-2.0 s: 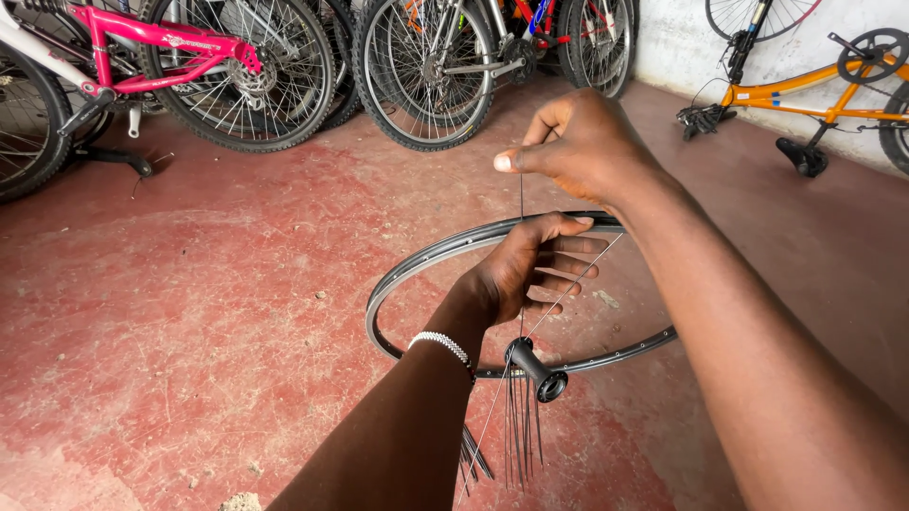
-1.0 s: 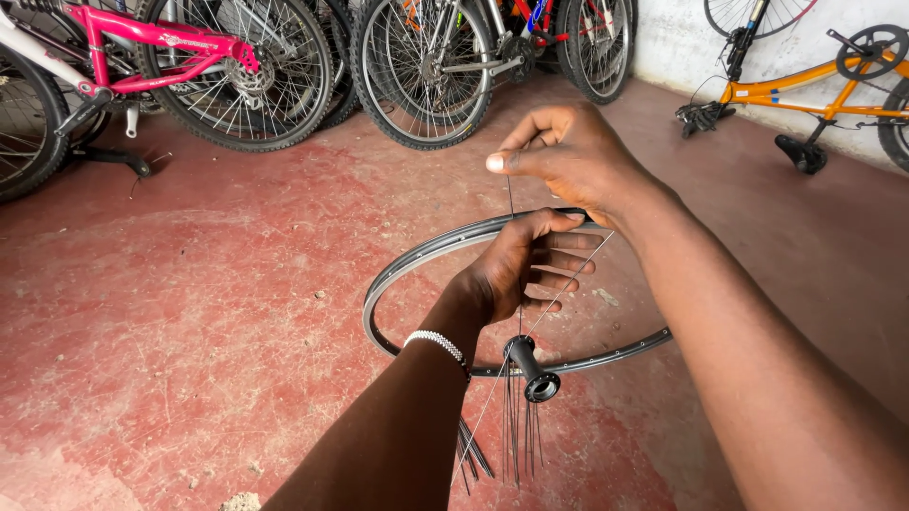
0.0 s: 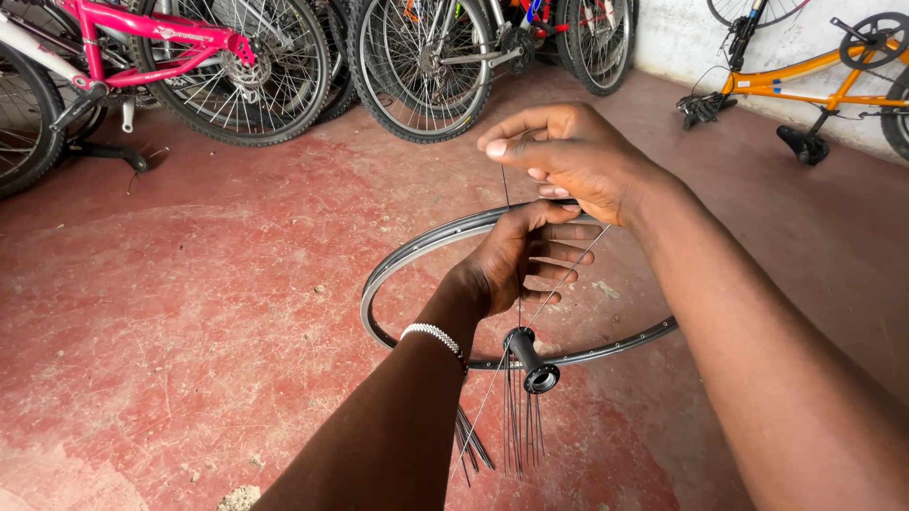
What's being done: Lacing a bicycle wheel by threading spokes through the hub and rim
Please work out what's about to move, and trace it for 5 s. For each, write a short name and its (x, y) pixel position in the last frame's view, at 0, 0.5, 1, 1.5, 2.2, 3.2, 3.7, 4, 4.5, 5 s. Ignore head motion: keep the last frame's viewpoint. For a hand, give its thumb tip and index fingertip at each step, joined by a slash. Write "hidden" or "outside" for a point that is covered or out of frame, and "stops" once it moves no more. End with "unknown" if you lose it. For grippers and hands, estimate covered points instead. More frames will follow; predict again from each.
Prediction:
right hand: (490, 154)/(488, 144) (493, 154)/(492, 152) (500, 153)/(500, 147) (497, 157)/(507, 149) (490, 152)/(490, 144) (486, 160)/(502, 154) (488, 144)/(494, 148) (485, 163)/(500, 154) (503, 147)/(495, 144) (487, 159)/(491, 140)

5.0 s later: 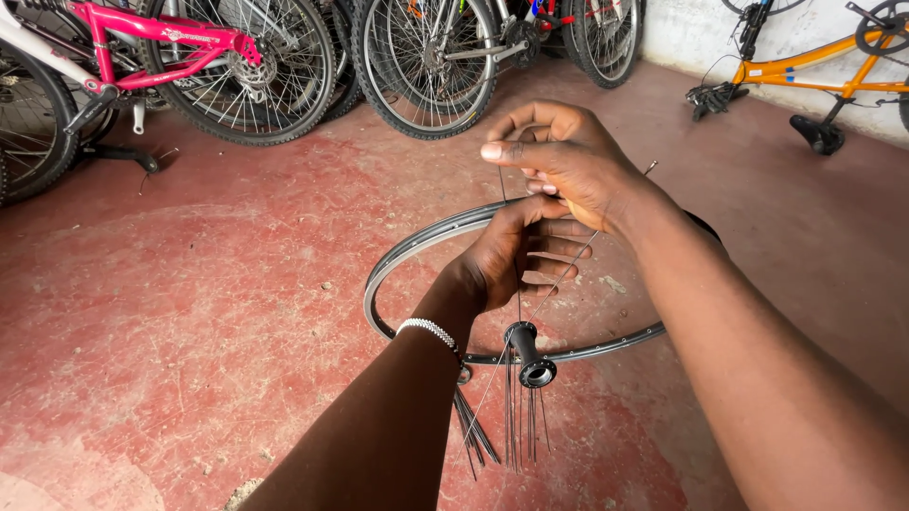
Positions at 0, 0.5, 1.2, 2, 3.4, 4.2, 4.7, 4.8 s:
black and silver bicycle rim: (541, 278) (543, 277) (527, 274) (516, 274) (521, 274) (513, 275) (505, 274) (503, 271)
black wheel hub with spokes: (530, 355) (531, 355) (517, 341) (503, 343) (506, 344) (517, 330) (523, 322) (516, 307)
left hand: (562, 208)/(585, 232) (559, 204)/(582, 229) (526, 195)/(562, 217) (519, 191)/(551, 215) (508, 197)/(544, 221) (507, 193)/(541, 215) (484, 191)/(523, 208) (471, 189)/(505, 198)
right hand: (490, 154)/(494, 135) (487, 152)/(497, 142) (572, 58)/(575, 106) (515, 343)/(514, 344) (619, 280)/(606, 294) (669, 212)/(631, 235) (654, 186)/(626, 223) (646, 184)/(618, 215)

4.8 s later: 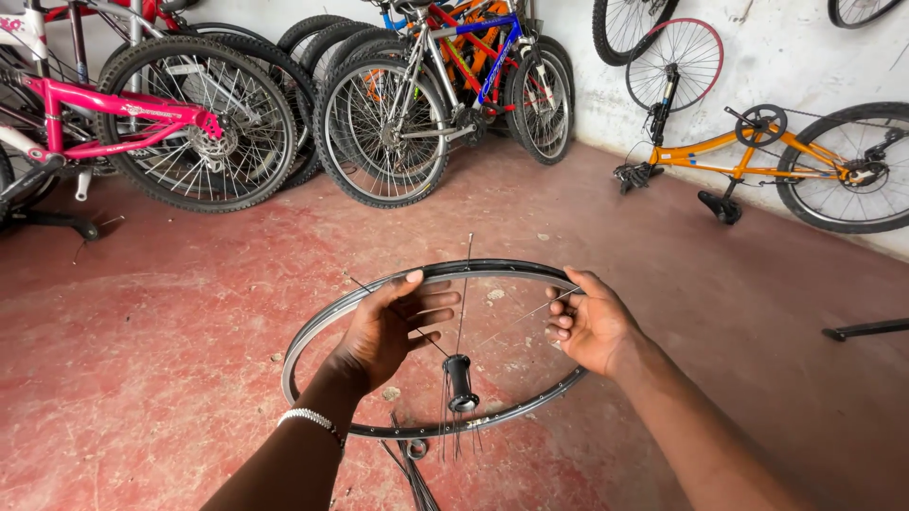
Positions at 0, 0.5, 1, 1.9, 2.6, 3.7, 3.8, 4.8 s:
black and silver bicycle rim: (446, 348) (449, 357) (444, 369) (448, 368) (452, 366) (443, 364) (440, 364) (443, 357)
black wheel hub with spokes: (459, 383) (454, 371) (451, 382) (457, 427) (462, 418) (449, 401) stops
small silver spoke nipples: hidden hidden hidden hidden hidden hidden (528, 324) (538, 265)
left hand: (412, 275)/(445, 280) (346, 262)/(382, 287) (433, 290)/(433, 313) (472, 260)/(476, 271) (470, 254)/(478, 269) (479, 254)/(485, 280) (473, 252)/(478, 274) (474, 248)/(483, 259)
right hand: (570, 264)/(550, 291) (533, 258)/(518, 285) (506, 262)/(498, 292) (481, 308)/(481, 331) (477, 302)/(478, 328) (491, 289)/(494, 288) (516, 309)/(518, 301) (507, 235)/(508, 243)

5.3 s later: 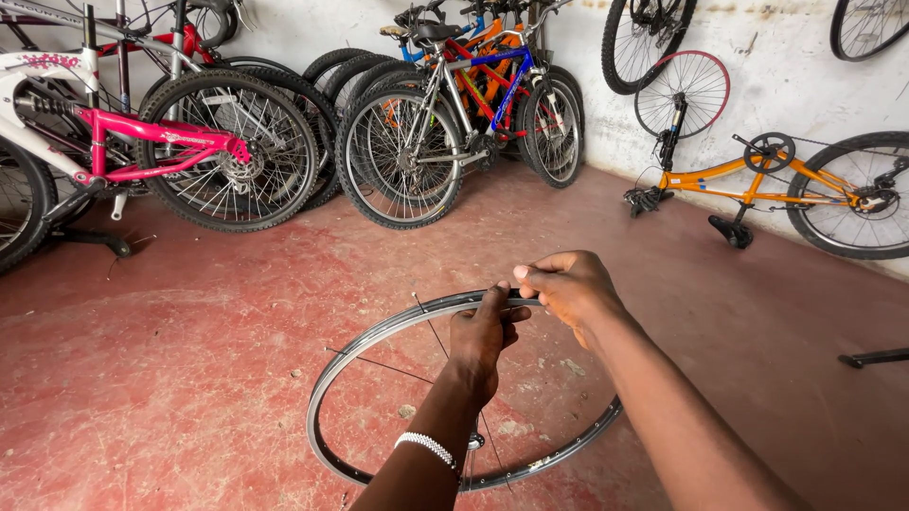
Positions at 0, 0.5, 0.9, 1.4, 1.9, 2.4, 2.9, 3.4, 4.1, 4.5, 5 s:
left hand: (505, 283)/(511, 291) (502, 288)/(509, 295) (503, 292)/(508, 296) (506, 287)/(511, 302) (498, 289)/(503, 295) (497, 287)/(500, 296) (494, 286)/(499, 293) (497, 289)/(499, 291) (496, 288)/(497, 291) (492, 287)/(494, 298) (506, 285)/(502, 308)
right hand: (521, 272)/(524, 276) (524, 282)/(525, 283) (517, 286)/(527, 290) (505, 278)/(521, 291) (502, 284)/(500, 277) (501, 282)/(507, 273) (500, 288)/(512, 279) (501, 281)/(510, 264) (505, 273)/(511, 262) (530, 244)/(532, 294) (501, 401)/(499, 393)

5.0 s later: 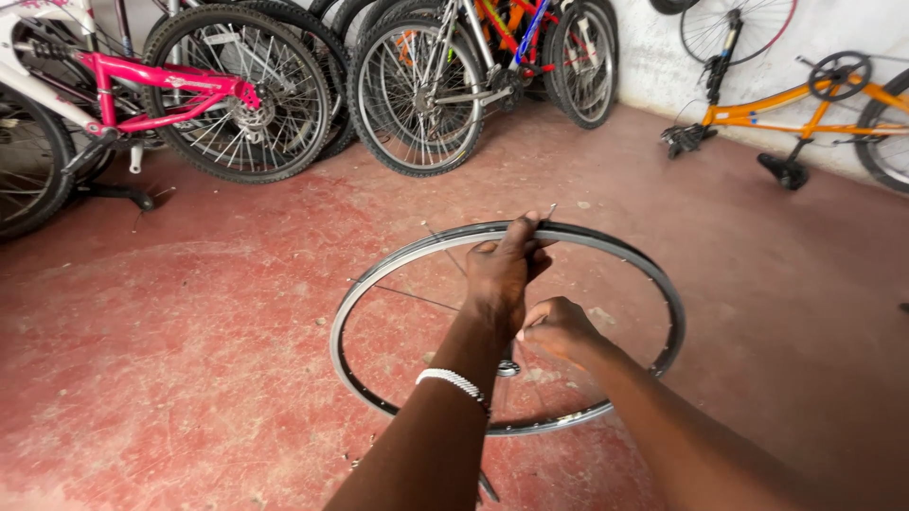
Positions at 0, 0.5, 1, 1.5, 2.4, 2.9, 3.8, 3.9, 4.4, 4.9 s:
black and silver bicycle rim: (507, 328) (508, 327) (504, 320) (502, 316) (502, 312) (499, 316) (495, 320) (493, 318) (476, 323) (471, 321)
left hand: (537, 210)/(531, 236) (535, 213)/(535, 234) (526, 204)/(526, 226) (524, 196)/(527, 210) (519, 195)/(525, 210) (522, 201)/(528, 213) (504, 199)/(516, 214) (496, 198)/(505, 222) (548, 191)/(565, 246) (510, 192)/(542, 234)
right hand: (527, 337)/(525, 330) (530, 344)/(531, 344) (548, 332)/(541, 324) (553, 287)/(543, 289) (584, 244)/(572, 253) (585, 244)/(569, 248) (633, 207)/(583, 233) (615, 214)/(582, 233) (569, 209)/(550, 231) (578, 261)/(567, 261)

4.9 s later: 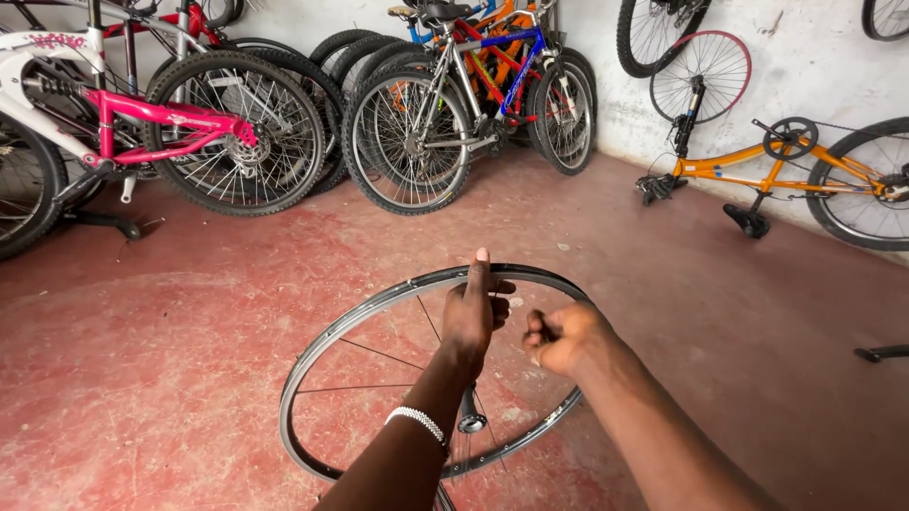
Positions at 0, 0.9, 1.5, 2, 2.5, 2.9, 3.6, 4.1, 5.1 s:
black and silver bicycle rim: (442, 375) (467, 370) (469, 376) (467, 377) (467, 377) (467, 378) (462, 376) stops
black wheel hub with spokes: (470, 409) (465, 400) (465, 408) (469, 413) (467, 416) (464, 421) (461, 429) (463, 423) (465, 414)
small silver spoke nipples: (547, 334) (554, 331) (556, 273) (552, 282) hidden hidden hidden hidden hidden
left hand: (480, 252)/(512, 291) (487, 248)/(517, 285) (493, 254)/(510, 285) stops
right hand: (551, 313)/(540, 313) (522, 310)/(519, 316) (530, 255)/(520, 250) (524, 258)/(530, 252) (521, 266)/(524, 262) (520, 271)/(531, 266) (516, 253)/(535, 271) (518, 262)/(530, 265) (511, 283)/(512, 262)

